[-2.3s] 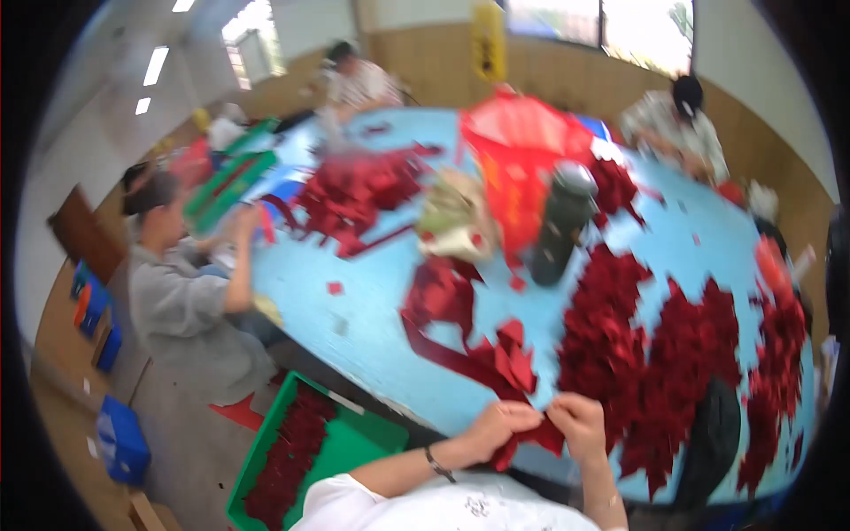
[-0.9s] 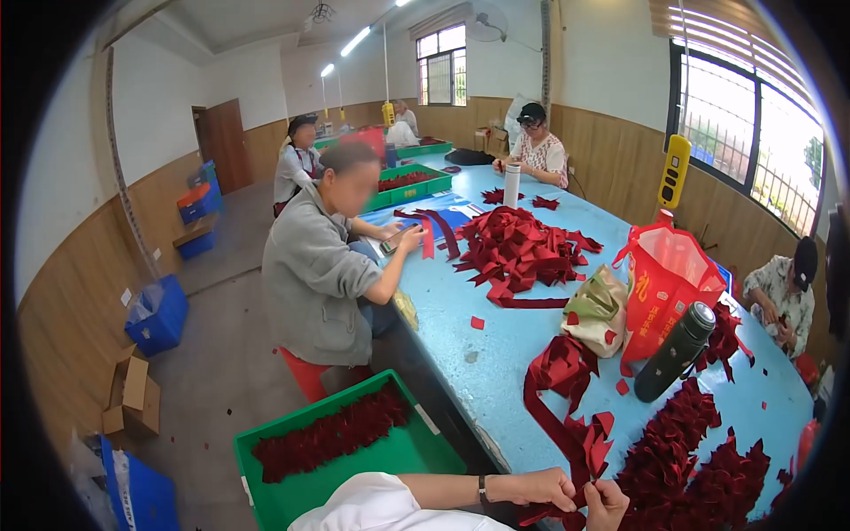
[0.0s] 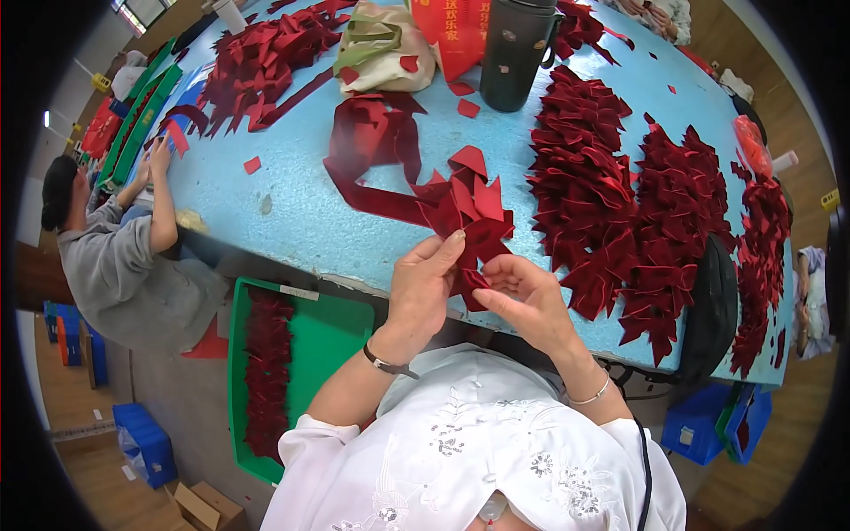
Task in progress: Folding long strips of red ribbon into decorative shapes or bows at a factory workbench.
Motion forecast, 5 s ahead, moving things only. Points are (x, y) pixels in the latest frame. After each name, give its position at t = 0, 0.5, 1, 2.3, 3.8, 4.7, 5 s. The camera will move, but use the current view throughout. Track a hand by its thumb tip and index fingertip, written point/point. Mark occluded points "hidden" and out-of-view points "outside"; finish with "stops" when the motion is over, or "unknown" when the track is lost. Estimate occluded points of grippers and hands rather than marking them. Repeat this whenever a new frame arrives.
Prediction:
dark red velvet ribbon bow: (470, 272) (491, 257) (476, 281) (476, 263) (497, 270) (515, 261) (510, 270)
left hand: (453, 231)/(458, 243) (475, 249)/(480, 240) (457, 260)/(459, 251) (451, 253)/(441, 246) (484, 291)/(460, 258) (462, 274)/(455, 265) (487, 297)/(481, 298)
right hand: (491, 281)/(488, 271) (509, 261)/(511, 251) (493, 287)/(492, 273) (476, 295)/(476, 298) (501, 267)/(492, 258) (519, 265)/(512, 263) (513, 272)/(506, 268)

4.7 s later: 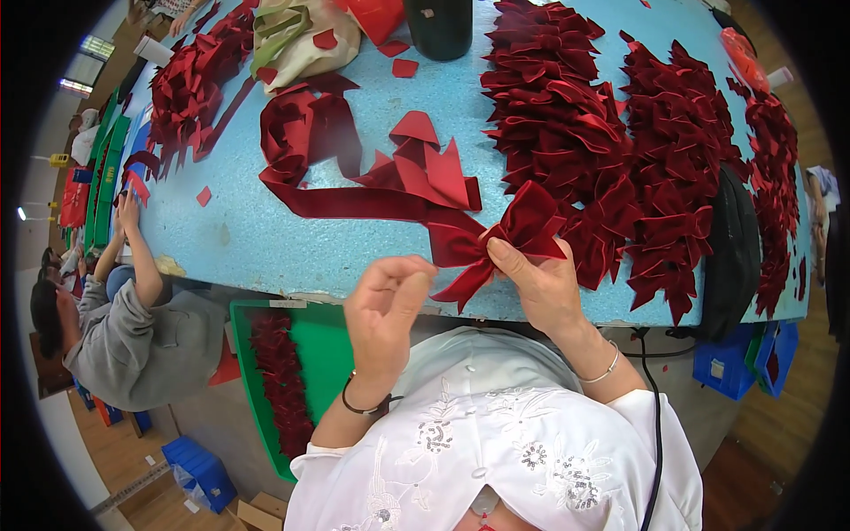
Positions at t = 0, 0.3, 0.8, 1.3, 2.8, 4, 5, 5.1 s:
dark red velvet ribbon bow: (491, 244) (487, 255) (484, 263) (479, 278) (467, 302) (468, 303) (466, 287) (464, 285)
left hand: (428, 276)/(419, 265) (466, 292)/(461, 291) (470, 283)/(451, 280) (412, 261)/(405, 248) (459, 291)/(457, 275) (450, 286)/(457, 287) (458, 292)/(462, 280) (459, 290)/(462, 279)
right hand: (496, 249)/(489, 246) (489, 260)/(483, 254) (481, 263)/(479, 253) (478, 284)/(476, 260) (467, 313)/(463, 284) (474, 307)/(466, 290) (486, 277)/(469, 272) (488, 273)/(469, 270)

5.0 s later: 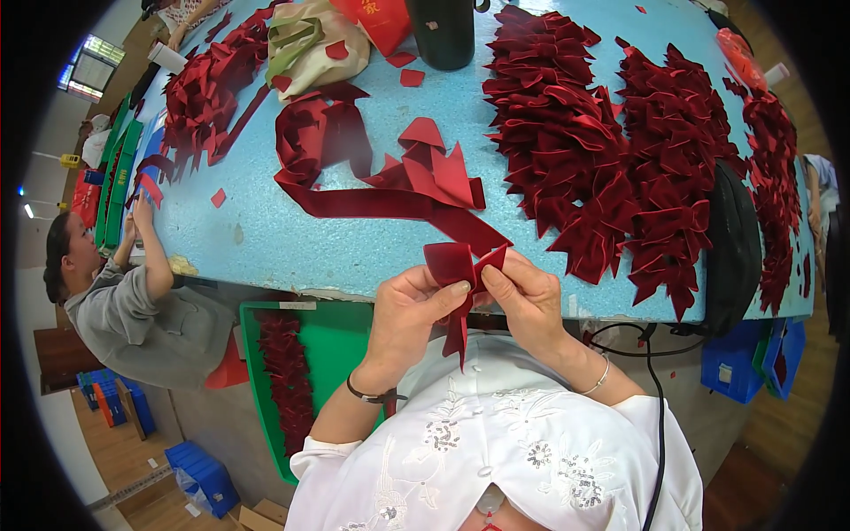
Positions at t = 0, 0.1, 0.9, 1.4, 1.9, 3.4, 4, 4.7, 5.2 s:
dark red velvet ribbon bow: (469, 280) (467, 278) (464, 275) (462, 271) (455, 266) (457, 275) (450, 258) (432, 259) (423, 274)
left hand: (461, 284)/(464, 274) (461, 283)/(465, 274) (457, 275)/(460, 264) (453, 267)/(456, 259) (455, 265)/(452, 265) (453, 277)/(444, 254) (442, 254)/(427, 226) (429, 258)/(406, 229) (411, 284)/(404, 265)
right hand: (487, 270)/(471, 266) (489, 266)/(471, 264) (481, 256)/(473, 253) (480, 252)/(475, 250) (497, 262)/(502, 259) (488, 287)/(482, 295) (500, 278)/(496, 295) (452, 260)/(444, 250) (460, 266)/(442, 257)

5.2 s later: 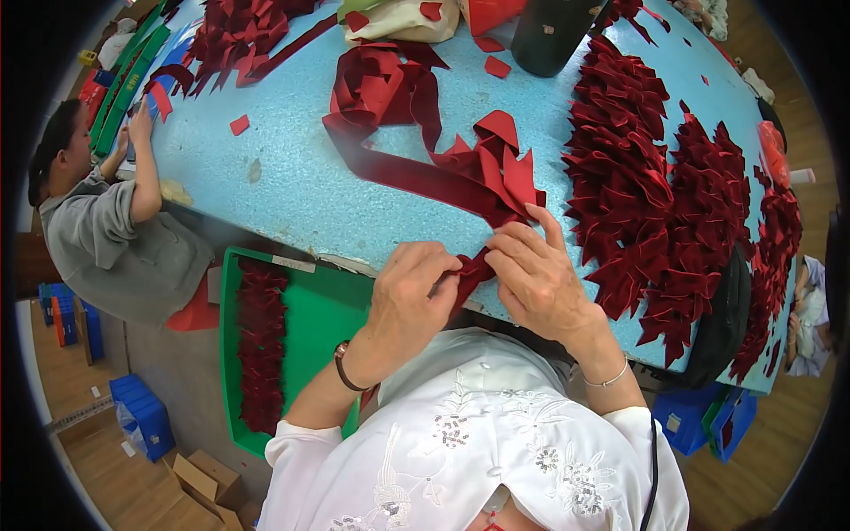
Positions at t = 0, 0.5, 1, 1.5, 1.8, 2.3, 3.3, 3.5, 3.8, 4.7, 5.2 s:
dark red velvet ribbon bow: (470, 271) (462, 261) (465, 261) (459, 259) (455, 259) (455, 257) (458, 255) (455, 256) (453, 256) stops
left hand: (452, 276)/(454, 256) (426, 254)/(424, 235) (435, 246)/(442, 227) (427, 234)/(436, 219) (416, 233)/(423, 219) (445, 279)/(468, 258) (434, 255)/(463, 235) (415, 238)/(423, 213) (412, 252)/(402, 235) (404, 259)/(393, 243) (449, 306)/(440, 257)
right hand: (508, 272)/(496, 259) (491, 289)/(486, 273) (487, 293)/(483, 274) (484, 288)/(470, 267) (482, 288)/(460, 268) (478, 292)/(469, 275) (480, 287)/(461, 263) (483, 286)/(464, 262) (485, 281)/(469, 256) (475, 293)/(449, 262) (474, 294)/(452, 262)

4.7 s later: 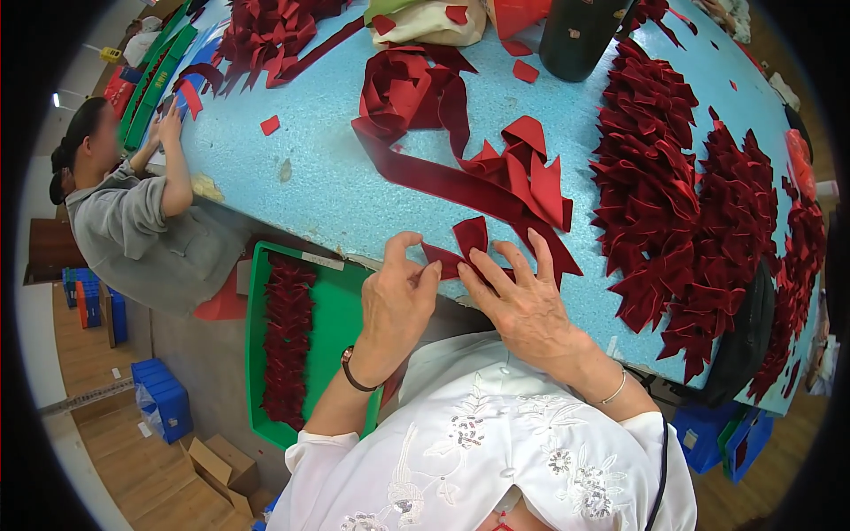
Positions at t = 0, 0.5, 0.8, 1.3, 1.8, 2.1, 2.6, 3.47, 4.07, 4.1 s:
left hand: (428, 262)/(418, 247) (471, 310)/(464, 262) (473, 316)/(457, 262) (458, 273)/(481, 244) (445, 237)/(459, 205) (452, 253)/(470, 226) (458, 254)/(475, 221) (507, 306)/(503, 263) stops
right hand: (497, 299)/(472, 266) (496, 299)/(475, 267) (498, 301)/(474, 267) (499, 297)/(474, 264) (499, 296)/(474, 263) (497, 296)/(474, 264) (500, 294)/(476, 264) (494, 221)/(486, 206) stops

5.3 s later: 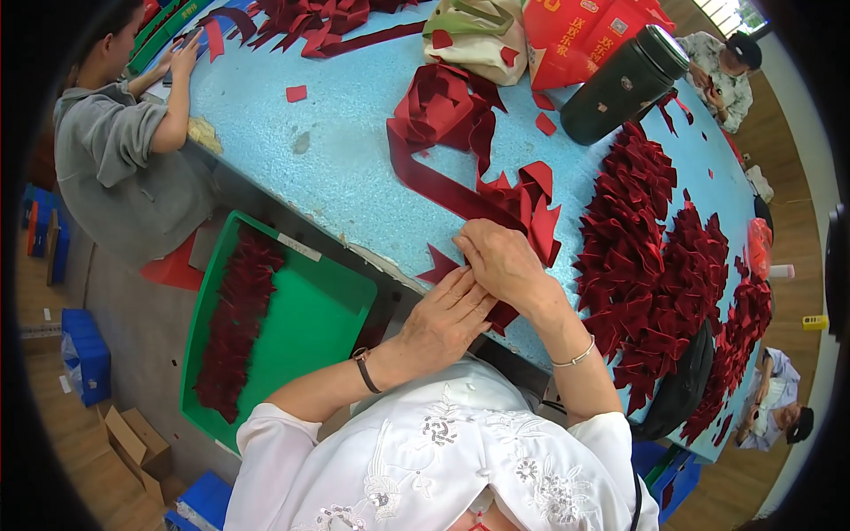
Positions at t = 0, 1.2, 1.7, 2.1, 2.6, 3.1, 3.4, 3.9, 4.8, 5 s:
left hand: (482, 326)/(492, 293) (486, 329)/(495, 290) (462, 274)/(475, 258) (472, 309)/(494, 293) (462, 322)/(499, 301) (465, 340)/(495, 310) (471, 344)/(493, 311) (469, 335)/(493, 303) (463, 344)/(493, 307) (465, 341)/(500, 303)
right hand: (460, 243)/(468, 241) (493, 229)/(492, 222) (547, 294)/(549, 287) (520, 313)/(529, 300) (518, 300)/(522, 295) (526, 289)/(530, 285) (523, 286)/(532, 279) (543, 314)/(551, 301) (524, 278)/(531, 280) (528, 277)/(535, 280)

